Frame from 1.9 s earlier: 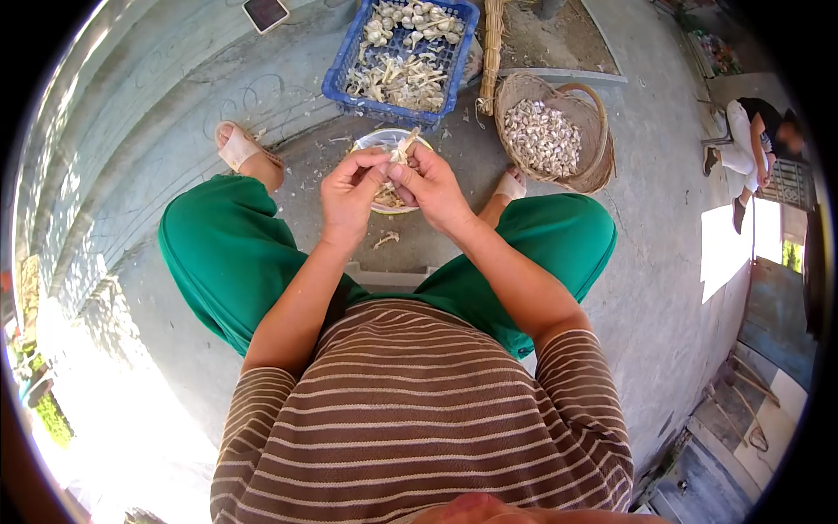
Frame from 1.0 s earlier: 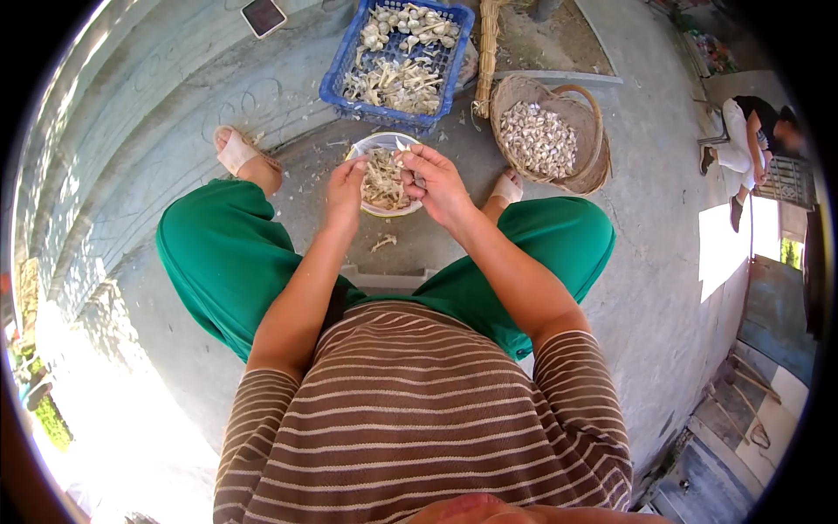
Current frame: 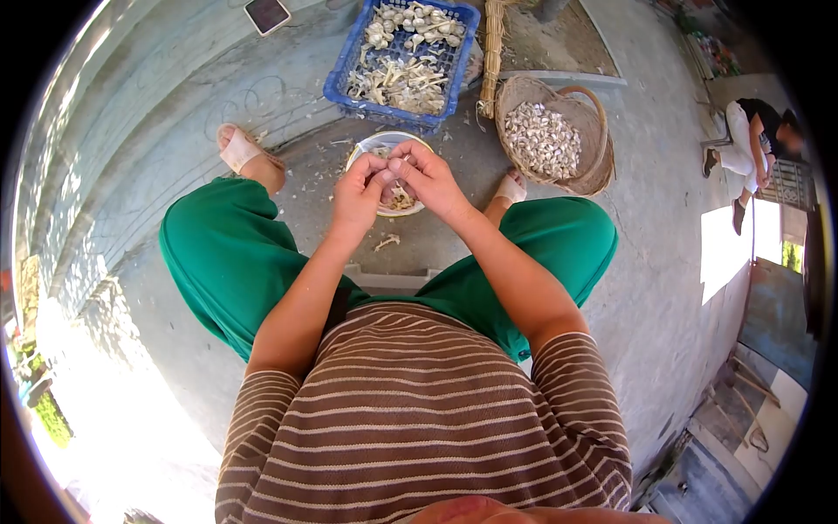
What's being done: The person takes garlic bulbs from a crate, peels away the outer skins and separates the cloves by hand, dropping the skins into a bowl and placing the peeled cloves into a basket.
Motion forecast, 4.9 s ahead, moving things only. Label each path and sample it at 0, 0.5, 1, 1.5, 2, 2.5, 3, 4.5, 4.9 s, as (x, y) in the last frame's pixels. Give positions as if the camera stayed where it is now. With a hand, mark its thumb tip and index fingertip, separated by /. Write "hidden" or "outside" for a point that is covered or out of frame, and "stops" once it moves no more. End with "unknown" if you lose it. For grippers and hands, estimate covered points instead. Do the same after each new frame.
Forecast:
garlic bulb: (394, 165) (419, 165) hidden hidden hidden hidden hidden hidden hidden
garlic bulb: hidden hidden hidden hidden (372, 32) (374, 104) (390, 151) (383, 164) (393, 173)
left hand: (391, 173)/(391, 171) (389, 165)/(390, 157) (388, 161)/(394, 157) (395, 152)/(396, 141) (367, 144)/(374, 140) (365, 141)/(370, 135) (387, 157)/(388, 142) (386, 167)/(391, 148) (386, 172)/(392, 158)
right hand: (394, 164)/(391, 162) (460, 131)/(410, 136) (548, 134)/(528, 123) (425, 83)/(420, 81) (372, 47)/(368, 44) (380, 97)/(379, 97) (404, 145)/(402, 144) (397, 160)/(396, 159) (403, 166)/(403, 167)

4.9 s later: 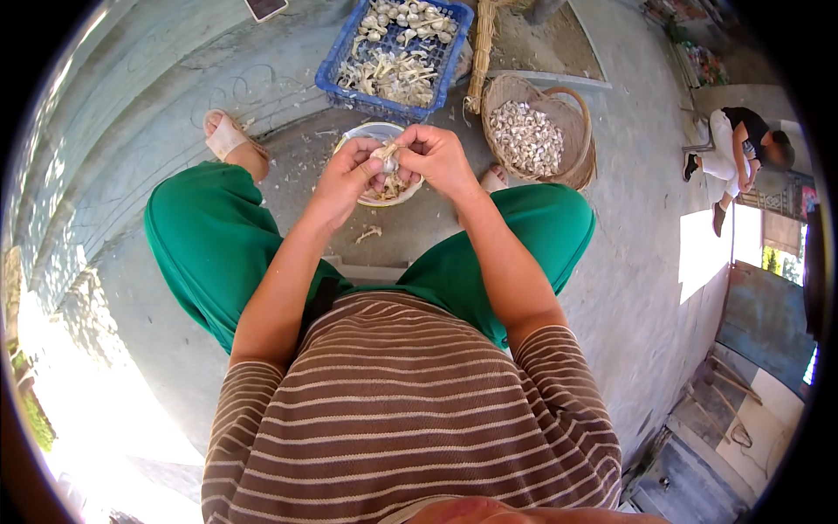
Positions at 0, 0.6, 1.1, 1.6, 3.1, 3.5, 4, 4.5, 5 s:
garlic bulb: (385, 159) (380, 158) (373, 152) (371, 146) (374, 144) (377, 149) (381, 150) (383, 160) (385, 163)
left hand: (378, 157)/(384, 145) (384, 168)/(385, 146) (366, 157)/(372, 143) (361, 151)/(366, 134) (365, 149)/(370, 129) (376, 159)/(377, 135) (379, 164)/(382, 138) (382, 173)/(389, 142) (388, 176)/(392, 150)
right hand: (396, 152)/(396, 153) (393, 156)/(389, 151) (393, 144)/(394, 137) (384, 135)/(383, 136) (395, 142)/(391, 135) (390, 146)/(390, 144) (396, 150)/(393, 144) (397, 163)/(404, 145) (392, 161)/(398, 158)

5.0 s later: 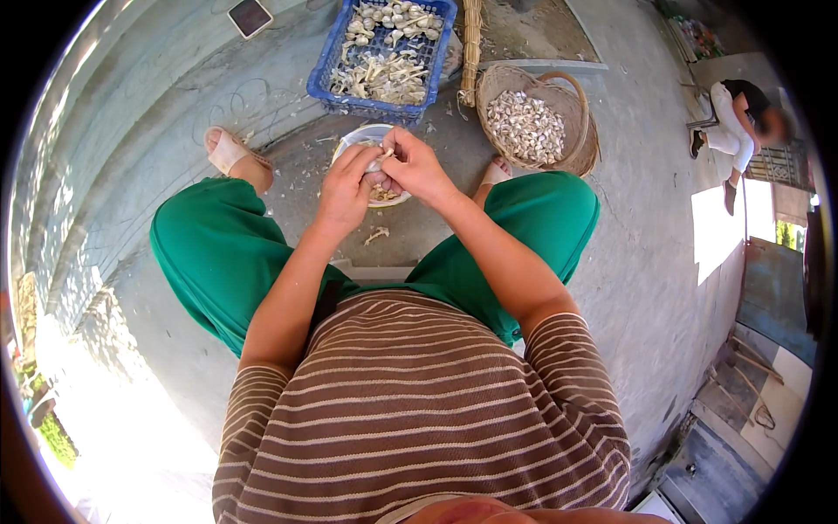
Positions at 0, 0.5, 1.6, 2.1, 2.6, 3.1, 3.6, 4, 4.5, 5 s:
garlic bulb: (376, 162) (369, 155) (377, 159) (354, 151) (362, 160) (366, 163) (370, 161) (371, 163) (373, 166) (379, 152)
left hand: (379, 175)/(380, 149) (368, 160)/(374, 142) (370, 155)/(376, 145) (345, 144)/(358, 139) (369, 151)/(371, 151) (375, 159)/(376, 156) (380, 160)/(381, 156) (384, 169)/(384, 159) (384, 171)/(384, 156) (378, 162)/(389, 142)
right hand: (382, 160)/(388, 156) (374, 169)/(380, 148) (366, 170)/(385, 151) (369, 168)/(368, 155) (384, 155)/(379, 135) (392, 152)/(389, 147) (387, 157)/(390, 152) (384, 160)/(392, 161) (387, 155)/(381, 157) (529, 113)/(509, 107)

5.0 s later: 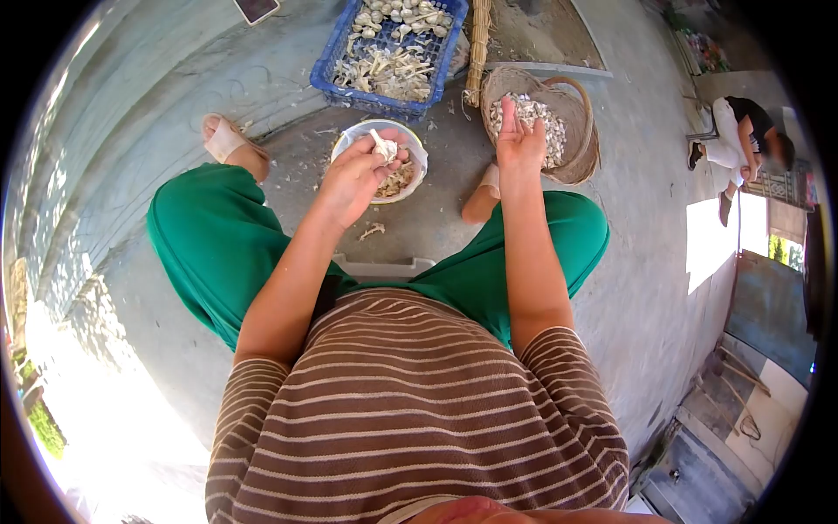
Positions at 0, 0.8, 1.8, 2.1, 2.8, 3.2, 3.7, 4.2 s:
garlic bulb: (385, 149) (389, 152) (378, 153) (366, 145) (373, 151) stops
left hand: (384, 160)/(395, 139) (393, 160)/(399, 148) (374, 152)/(378, 143) (365, 143)/(367, 135) (373, 156)/(376, 138) (375, 157)/(385, 131) (381, 158)/(386, 147) (372, 152)/(382, 143)
right hand: (537, 118)/(517, 111) (393, 143)/(394, 142) (404, 125)/(399, 127) (389, 141)/(390, 128) (383, 161)/(389, 147) (386, 158)/(397, 144) (380, 161)/(396, 154) (392, 151)/(393, 148)

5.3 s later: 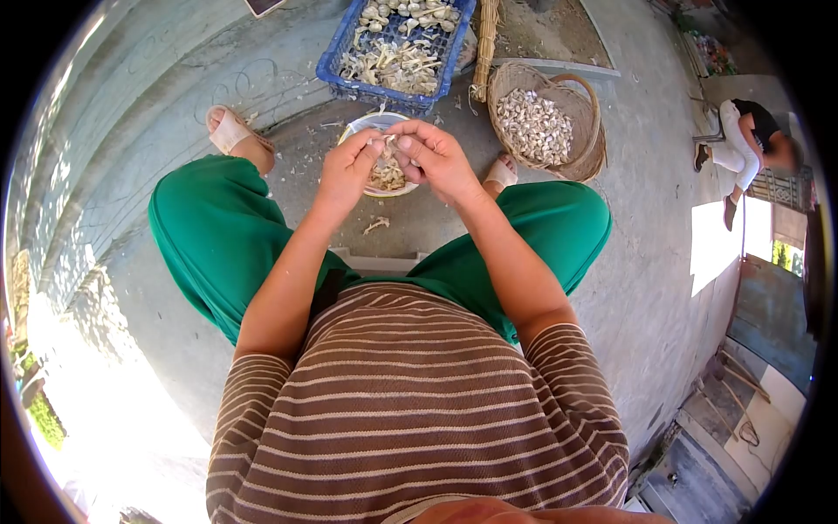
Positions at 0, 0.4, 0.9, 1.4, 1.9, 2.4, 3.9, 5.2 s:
garlic bulb: (386, 140) (390, 140) (387, 141) (369, 139) (383, 141) (388, 131) (388, 152) hidden
left hand: (379, 144)/(383, 139) (377, 135)/(385, 144) (389, 146)/(386, 146) (373, 131)/(380, 132) (375, 134)/(376, 136) (374, 137)/(371, 123) (385, 159)/(388, 151) (398, 141)/(406, 138)
right hand: (402, 141)/(390, 136) (403, 138)/(392, 136) (397, 151)/(393, 138) (415, 130)/(409, 127) (390, 144)/(387, 138) (406, 131)/(396, 125) (392, 158)/(395, 143) (556, 120)/(542, 114)

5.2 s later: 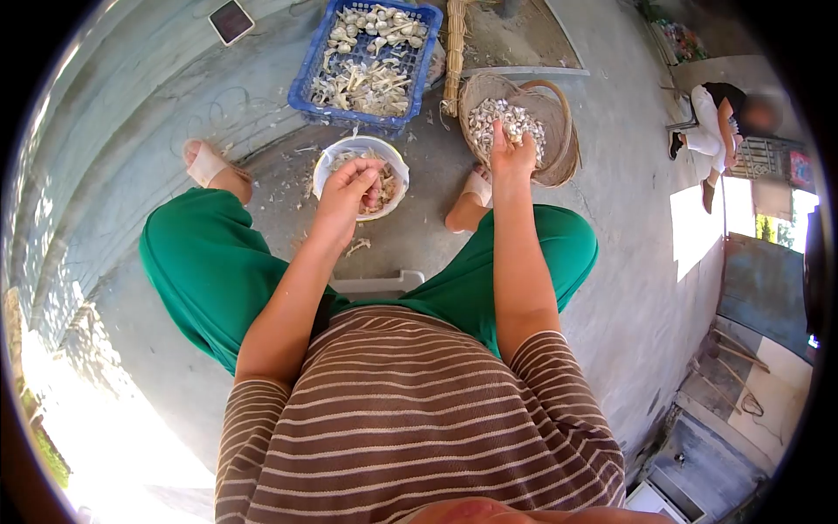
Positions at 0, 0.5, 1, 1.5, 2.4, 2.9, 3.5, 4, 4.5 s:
garlic bulb: hidden hidden (333, 30) (341, 46) (359, 76) (387, 18) (370, 35) (373, 34) (366, 35)
left hand: (372, 172)/(380, 167) (368, 157)/(374, 150) (344, 151)/(349, 146) (348, 152)/(353, 148) (353, 86)/(352, 55) (392, 29)/(388, 11) (367, 46)/(369, 26) (379, 39)/(374, 24) (357, 36)/(360, 28)
right hand: (527, 132)/(513, 126) (414, 84)/(409, 82) (338, 36)/(333, 20) (342, 58)/(339, 46) (375, 51)/(352, 74) (405, 17)/(391, 18) (389, 25)/(387, 19) (391, 27)/(391, 28) (397, 24)/(398, 18)

